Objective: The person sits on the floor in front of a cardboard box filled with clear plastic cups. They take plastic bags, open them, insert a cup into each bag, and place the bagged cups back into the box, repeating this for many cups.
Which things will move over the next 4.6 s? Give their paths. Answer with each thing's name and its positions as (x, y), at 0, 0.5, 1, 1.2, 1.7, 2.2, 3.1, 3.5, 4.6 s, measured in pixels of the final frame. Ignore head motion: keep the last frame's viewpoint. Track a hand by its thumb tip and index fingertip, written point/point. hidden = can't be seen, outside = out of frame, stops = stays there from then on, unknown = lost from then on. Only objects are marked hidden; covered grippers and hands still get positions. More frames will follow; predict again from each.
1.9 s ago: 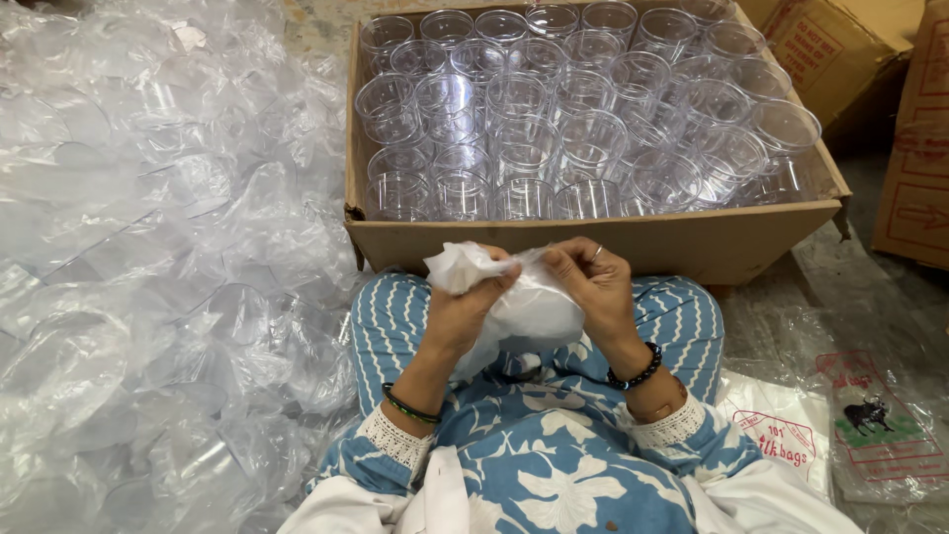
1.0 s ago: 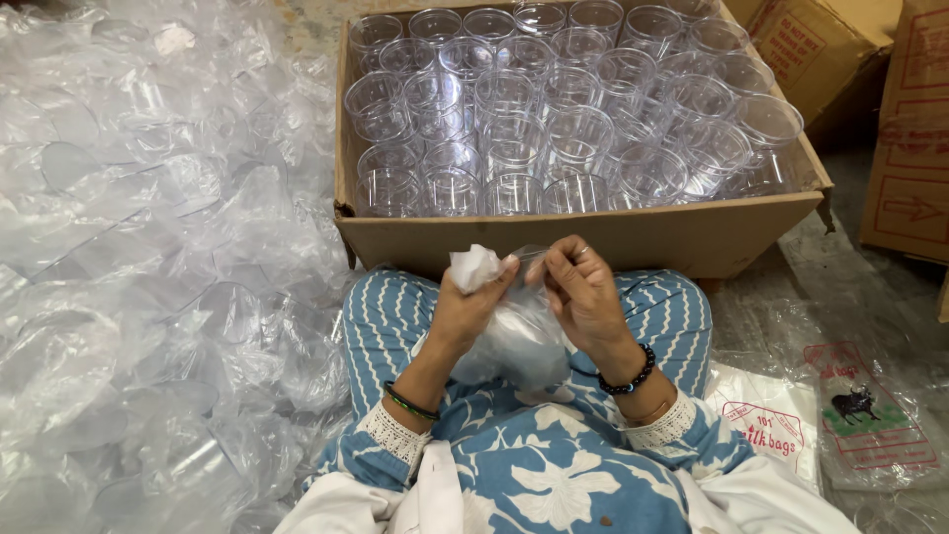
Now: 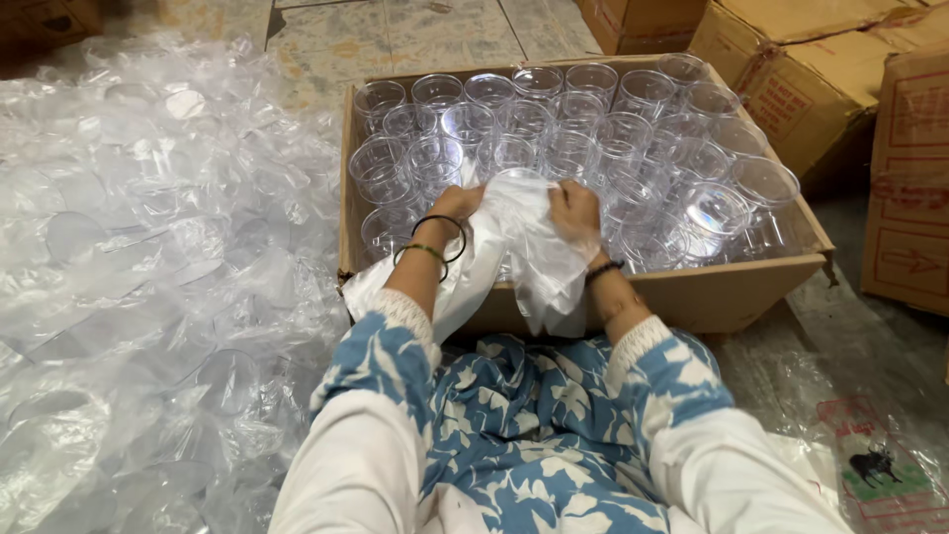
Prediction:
bunch of plastic bags: (452, 274) (488, 331) (418, 353) (283, 286) (365, 348) (429, 364) (458, 384) (376, 433) (356, 277)
clear plastic bag: (541, 252) (553, 293) (469, 299) (300, 237) hidden hidden hidden hidden hidden
clear plastic bag: hidden hidden hidden hidden hidden (459, 360) (482, 366) (459, 408) (389, 276)
clear plastic cup: (522, 205) (542, 278) (481, 314) (306, 257) hidden hidden hidden hidden hidden
left hand: (494, 177)/(484, 200) (482, 220)/(494, 226) (382, 246)/(392, 240) (212, 171)/(217, 170) (345, 233)/(359, 215) (452, 286)/(446, 259) (473, 315)/(466, 320) (394, 354)/(406, 349) (357, 202)/(374, 208)
right hand: (550, 180)/(553, 193) (579, 224)/(565, 222) (562, 242)/(563, 243) (559, 250)/(561, 248) (521, 254)/(522, 251) (497, 277)/(489, 273) (531, 279)/(521, 298) (524, 317)/(515, 313) (431, 277)/(419, 239)

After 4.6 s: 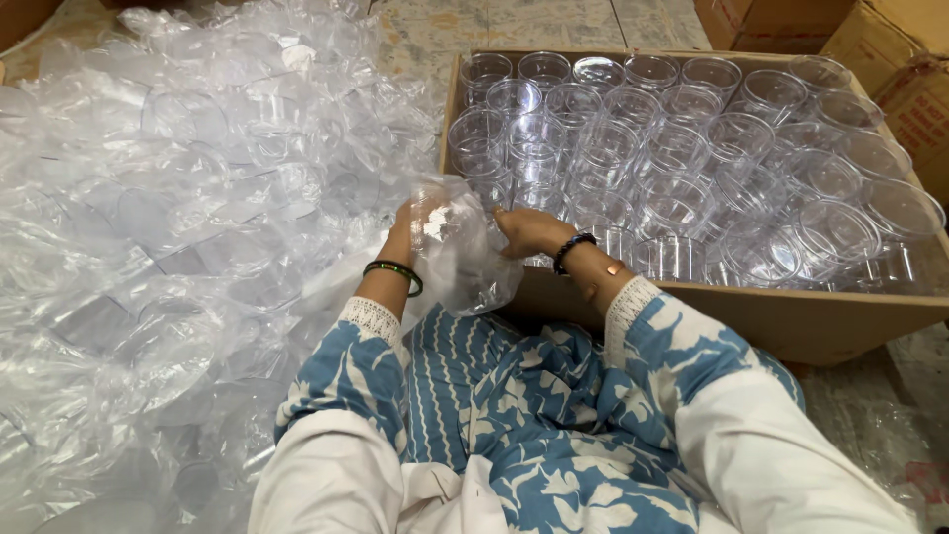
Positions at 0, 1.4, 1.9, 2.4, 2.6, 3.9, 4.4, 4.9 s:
bunch of plastic bags: (434, 245) (412, 419) (432, 425) (459, 409) (348, 282) (461, 376) (510, 366) (517, 412)
clear plastic bag: (464, 249) (405, 363) (452, 327) (468, 441) (402, 302) hidden hidden hidden
clear plastic cup: (477, 270) (427, 366) (468, 356) (469, 449) (418, 319) hidden hidden hidden
clear plastic cup: hidden hidden hidden hidden (530, 238) (524, 233) (529, 293) (528, 322)
left hand: (448, 172)/(461, 181) (409, 350)/(420, 352) (436, 352)/(449, 353) (463, 331)/(467, 329) (325, 248)/(320, 236) (486, 310)/(485, 302) (508, 314)/(499, 251) (474, 331)/(524, 290)
right hand: (504, 257)/(497, 218) (476, 342)/(472, 344) (506, 332)/(502, 336) (502, 356)/(496, 361) (543, 298)/(543, 291) (522, 244)/(519, 214) (557, 335)/(580, 284) (664, 303)/(656, 290)

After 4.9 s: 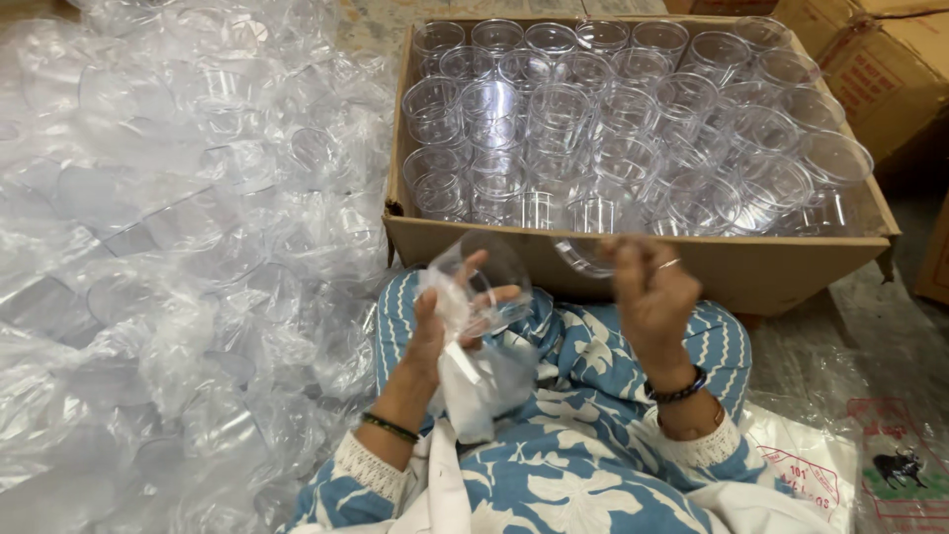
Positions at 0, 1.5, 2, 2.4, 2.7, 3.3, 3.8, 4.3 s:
bunch of plastic bags: (477, 371) (491, 398) (482, 349) (527, 300) (538, 284) (552, 326) (556, 334) (550, 343)
clear plastic cup: (483, 282) (532, 331) (607, 187) (582, 190) (590, 194) stops
left hand: (430, 292)/(483, 255) (502, 327)/(528, 298) (503, 276)/(519, 278) (513, 222)/(533, 217) (517, 230)/(533, 208) (537, 270)/(539, 267) (557, 284)/(543, 292) (560, 291)/(549, 289)
right hand: (611, 255)/(605, 244) (551, 393)/(565, 287) (584, 227)/(612, 148) (563, 212)/(579, 147) (574, 211)/(592, 163) (579, 304)/(595, 279) (605, 281)/(601, 279) (604, 286)/(596, 291)

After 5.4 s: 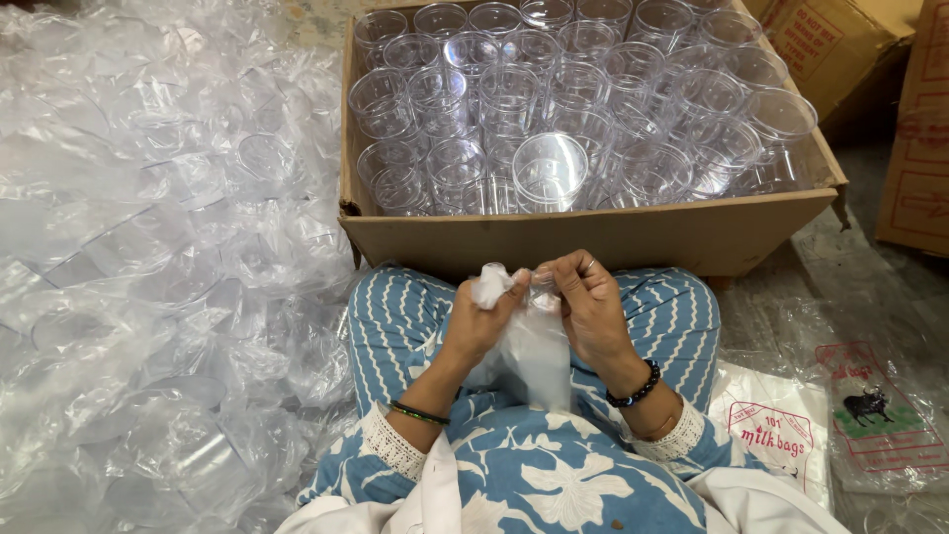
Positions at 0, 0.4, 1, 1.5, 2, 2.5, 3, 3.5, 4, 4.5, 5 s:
bunch of plastic bags: (526, 341) (523, 347) (455, 303) (506, 270) (466, 290) (369, 296) (253, 302) (473, 335) (463, 359) (466, 367) (467, 381)
clear plastic bag: (540, 323) (541, 336) (523, 297) (517, 144) (459, 253) (84, 239) hidden hidden hidden hidden hidden
clear plastic cup: (550, 175) (550, 175) (550, 175) (551, 172) (484, 257) (91, 242) hidden hidden hidden hidden hidden
clear plastic cup: hidden hidden hidden hidden hidden (578, 136) (567, 147) (510, 239) (497, 272) (503, 279) (509, 293)
left hand: (525, 278)/(522, 297) (523, 283)/(523, 293) (463, 220)/(471, 212) (515, 173)/(523, 170) (460, 232)/(470, 226) (45, 248)/(54, 239) (206, 266)/(219, 260) (514, 298)/(465, 195) (456, 292)/(482, 234) (487, 302)/(487, 238) (502, 314)/(495, 250)
right hand: (567, 266)/(560, 274) (559, 271)/(554, 283) (606, 230)/(602, 209) (601, 153)/(594, 168) (549, 209)/(542, 211) (554, 153)/(591, 113) (558, 161)/(583, 128) (534, 263)/(528, 224) (541, 276)/(530, 222) (533, 334)/(535, 224) (533, 349)/(535, 232)

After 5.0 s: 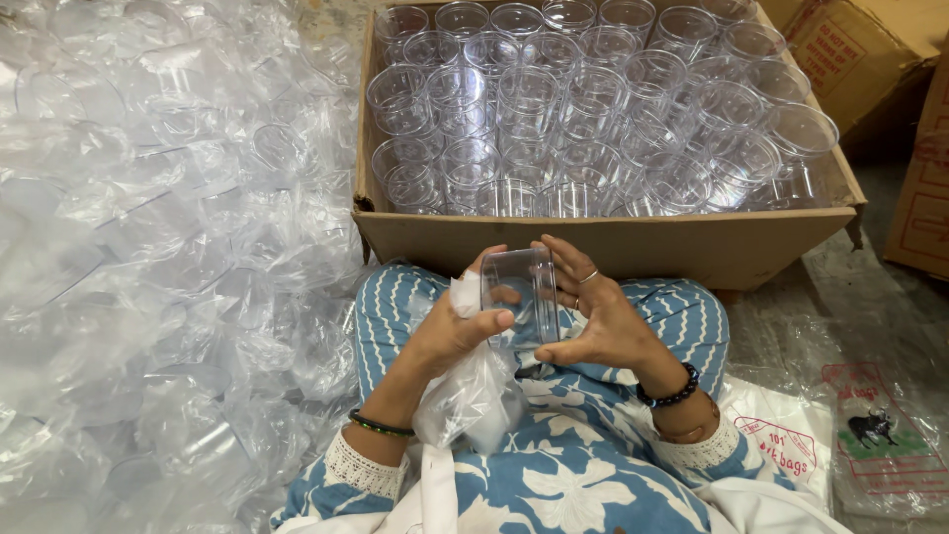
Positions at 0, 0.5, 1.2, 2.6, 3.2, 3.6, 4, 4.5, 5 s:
bunch of plastic bags: (472, 386) (478, 377) (482, 360) (515, 301) (502, 330) (478, 281) (520, 269) (489, 287) (316, 185)
clear plastic bag: hidden hidden hidden hidden (528, 324) (556, 216) (515, 188) (504, 272) (362, 186)
clear plastic cup: (519, 300) (517, 293) (511, 259) (563, 176) (563, 176) (563, 176) (556, 186) (520, 260) (370, 197)
left hand: (510, 320)/(505, 254) (516, 312)/(489, 273) (498, 285)/(490, 265) (524, 261)/(515, 259) (527, 269)/(526, 273) (507, 174)/(507, 170) (516, 185)/(518, 186) (495, 235)/(504, 243) (286, 134)/(293, 119)
right hand: (540, 356)/(547, 239) (514, 344)/(531, 251) (546, 271)/(556, 254) (555, 258)/(539, 244) (567, 252)/(564, 257) (621, 180)/(621, 173) (610, 168)/(606, 190) (591, 210)/(579, 210) (583, 222)/(586, 214)

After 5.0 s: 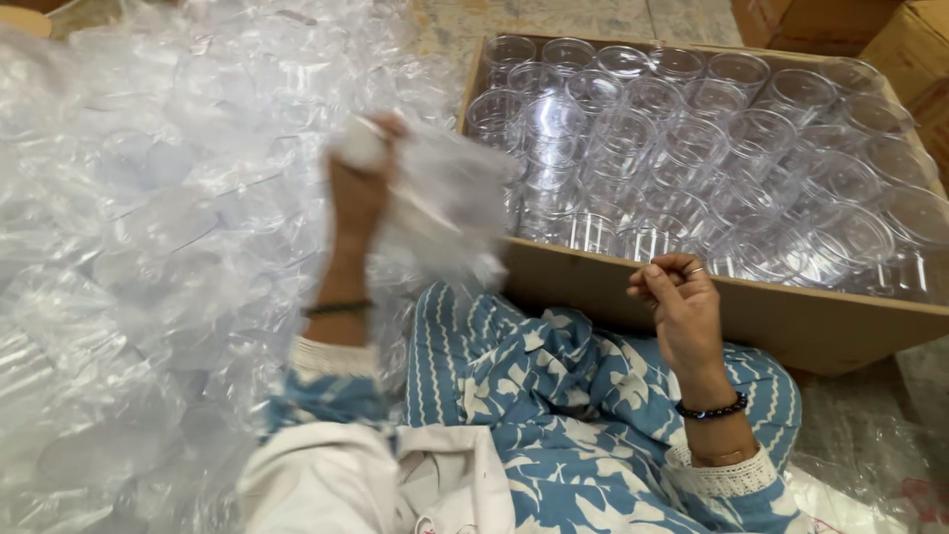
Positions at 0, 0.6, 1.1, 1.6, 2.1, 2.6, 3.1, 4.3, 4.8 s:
bunch of plastic bags: (408, 193) (334, 230) (490, 359) (530, 363) (563, 344) (576, 365) (576, 374) (555, 278) (566, 316)
clear plastic bag: hidden hidden hidden hidden hidden (598, 353) (596, 360) (583, 216) (575, 241)
clear plastic cup: hidden (765, 259) (749, 250) (627, 224) (636, 228) (636, 228) (636, 228) (616, 225) (616, 283)
left hand: (392, 143)/(401, 131) (294, 176)/(297, 156) (459, 279)/(486, 278) (539, 306)/(534, 303) (588, 303)/(578, 303) (590, 307)/(586, 308) (597, 311)/(590, 316) (600, 180)/(602, 186) (577, 235)/(581, 237)
right hand: (656, 272)/(660, 266) (747, 246)/(779, 239) (703, 252)/(757, 229) (603, 238)/(634, 210) (606, 311)/(599, 305) (627, 309)/(617, 308) (635, 305)/(628, 308) (676, 203)/(670, 209) (673, 253)/(665, 248)

